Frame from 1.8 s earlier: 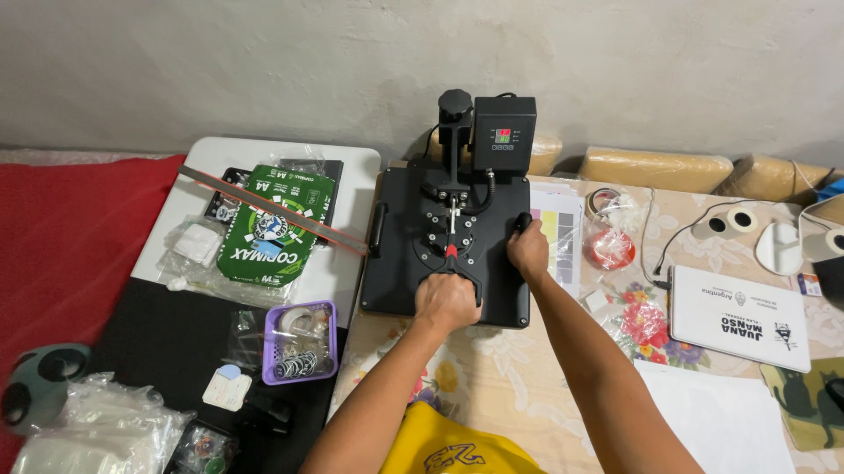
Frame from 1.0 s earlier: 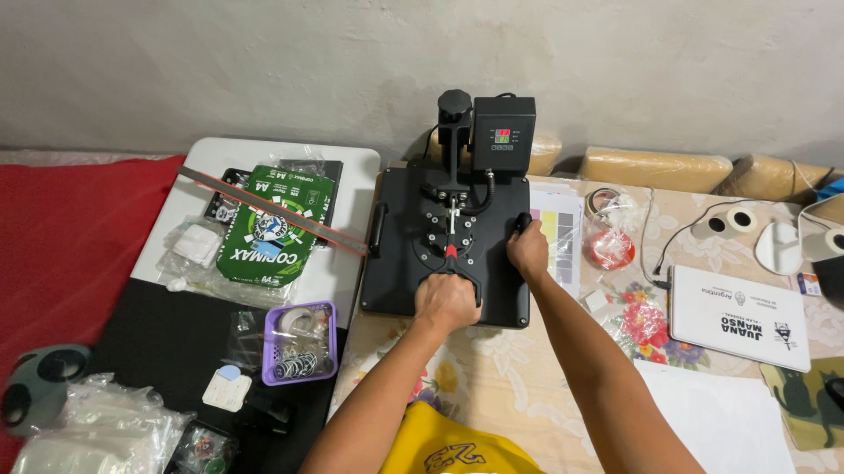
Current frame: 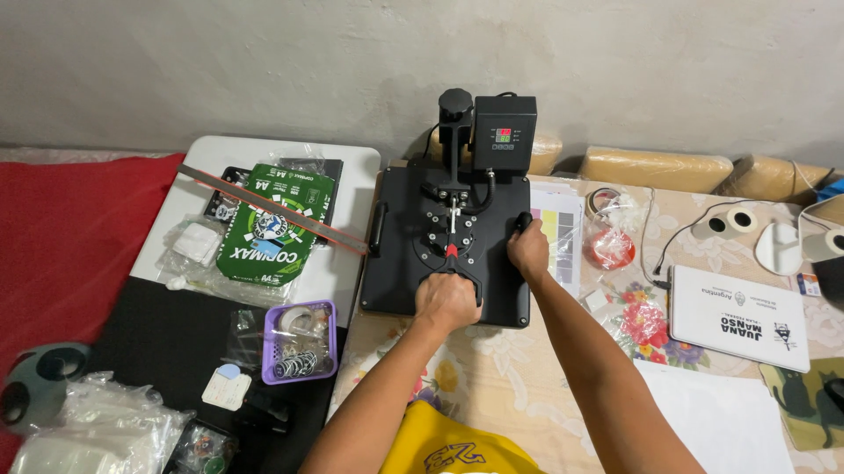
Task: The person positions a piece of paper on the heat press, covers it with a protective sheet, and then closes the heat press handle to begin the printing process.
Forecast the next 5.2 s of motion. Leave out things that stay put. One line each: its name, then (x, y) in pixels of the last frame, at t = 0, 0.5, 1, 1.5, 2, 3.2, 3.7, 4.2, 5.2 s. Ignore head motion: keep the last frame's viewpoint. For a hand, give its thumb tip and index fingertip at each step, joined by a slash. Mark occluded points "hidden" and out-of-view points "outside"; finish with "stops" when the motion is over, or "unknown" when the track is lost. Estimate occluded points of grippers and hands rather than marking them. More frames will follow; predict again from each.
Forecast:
right hand: (519, 231)/(529, 231) (519, 231)/(529, 230) (519, 231)/(529, 231) (518, 232)/(529, 231) (518, 231)/(528, 231) (518, 231)/(528, 231) (517, 231)/(528, 231) (518, 232)/(529, 230) (522, 233)/(536, 213)

